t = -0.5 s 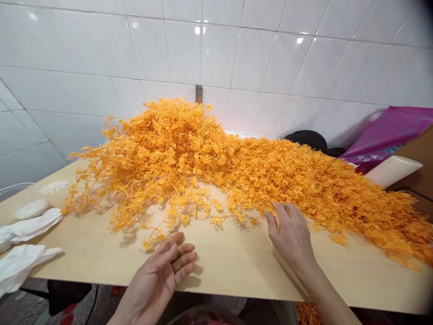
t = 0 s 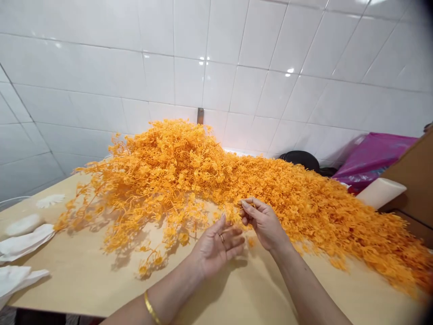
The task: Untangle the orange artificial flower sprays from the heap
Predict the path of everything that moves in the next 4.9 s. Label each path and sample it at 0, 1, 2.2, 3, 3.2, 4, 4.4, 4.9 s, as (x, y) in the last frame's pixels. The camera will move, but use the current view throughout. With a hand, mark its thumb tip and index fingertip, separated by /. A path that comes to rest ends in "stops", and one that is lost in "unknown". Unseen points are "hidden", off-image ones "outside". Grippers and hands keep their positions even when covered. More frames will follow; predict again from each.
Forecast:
orange artificial flower spray: (189, 219) (188, 210) stops
left hand: (226, 217)/(234, 225) (223, 202)/(221, 198) (223, 205)/(217, 206) (228, 205)/(229, 212) (227, 203)/(228, 211) (227, 199)/(227, 208) (219, 195)/(221, 205) (211, 192)/(216, 198)
right hand: (242, 204)/(240, 208) (230, 195)/(230, 200) (250, 186)/(250, 190) (228, 198)/(230, 209) (228, 197)/(233, 209) (230, 190)/(229, 201) (256, 183)/(253, 191) (227, 200)/(227, 202)

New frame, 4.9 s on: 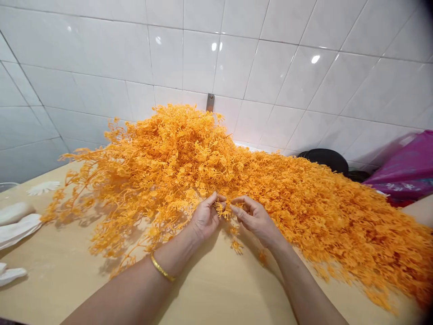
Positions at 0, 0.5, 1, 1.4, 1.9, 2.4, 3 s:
left hand: (217, 193)/(223, 200) (213, 189)/(217, 201) (214, 193)/(220, 203) (215, 192)/(219, 204) (221, 196)/(225, 210) (218, 198)/(225, 206) (222, 204)/(231, 211)
right hand: (236, 205)/(236, 206) (274, 188)/(273, 194) (229, 217)/(226, 206) (265, 190)/(265, 200) (226, 210)/(224, 207) (268, 190)/(267, 195) (256, 199)/(252, 197)

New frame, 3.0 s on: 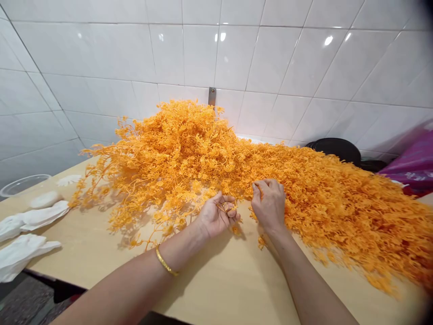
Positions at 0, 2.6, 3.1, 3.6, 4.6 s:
orange artificial flower spray: (189, 203) (186, 194) (186, 194) (191, 191) (189, 201)
left hand: (222, 192)/(230, 198) (213, 180)/(221, 188) (215, 181)/(223, 190) (222, 184)/(226, 192) unknown

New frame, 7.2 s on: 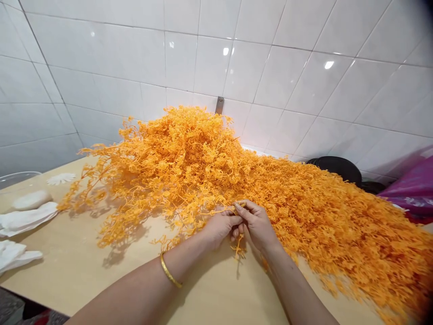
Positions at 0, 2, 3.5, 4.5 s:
orange artificial flower spray: (202, 210) (204, 211) (218, 204) (216, 209)
left hand: (246, 217)/(242, 224) (250, 228)/(245, 229) (244, 219)/(239, 217) (239, 221)/(240, 219)

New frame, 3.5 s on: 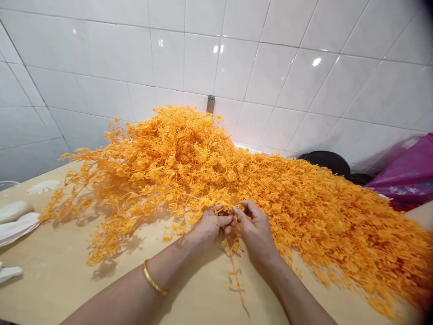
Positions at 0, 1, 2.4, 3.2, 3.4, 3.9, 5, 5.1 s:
orange artificial flower spray: (211, 204) (209, 210) (207, 218) (222, 207) (218, 209) (219, 202) stops
left hand: (237, 217)/(232, 216) (232, 220)/(234, 218) (246, 232)/(248, 235) (244, 229)/(238, 234) (237, 214)/(237, 221) (215, 202)/(211, 202) (205, 183)/(202, 186) (210, 186)/(208, 192)

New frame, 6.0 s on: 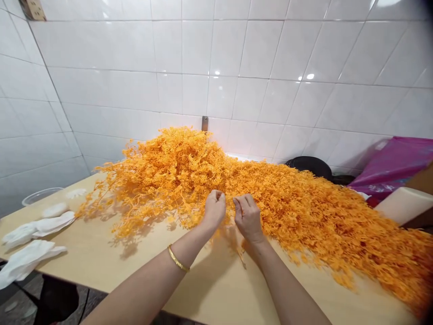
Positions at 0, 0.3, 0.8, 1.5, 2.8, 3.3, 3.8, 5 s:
orange artificial flower spray: (222, 215) (214, 217) (208, 225) (207, 224) (206, 227) (205, 227) (205, 228) (203, 234)
left hand: (227, 196)/(227, 198) (218, 191)/(214, 196) (217, 202)/(215, 199) unknown
right hand: (236, 202)/(233, 205) (229, 207)/(227, 200) (232, 204)/(231, 199) (229, 204)/(225, 197) (223, 206)/(221, 201) (226, 204)/(227, 210) (226, 203)/(227, 209) (258, 190)/(257, 192)

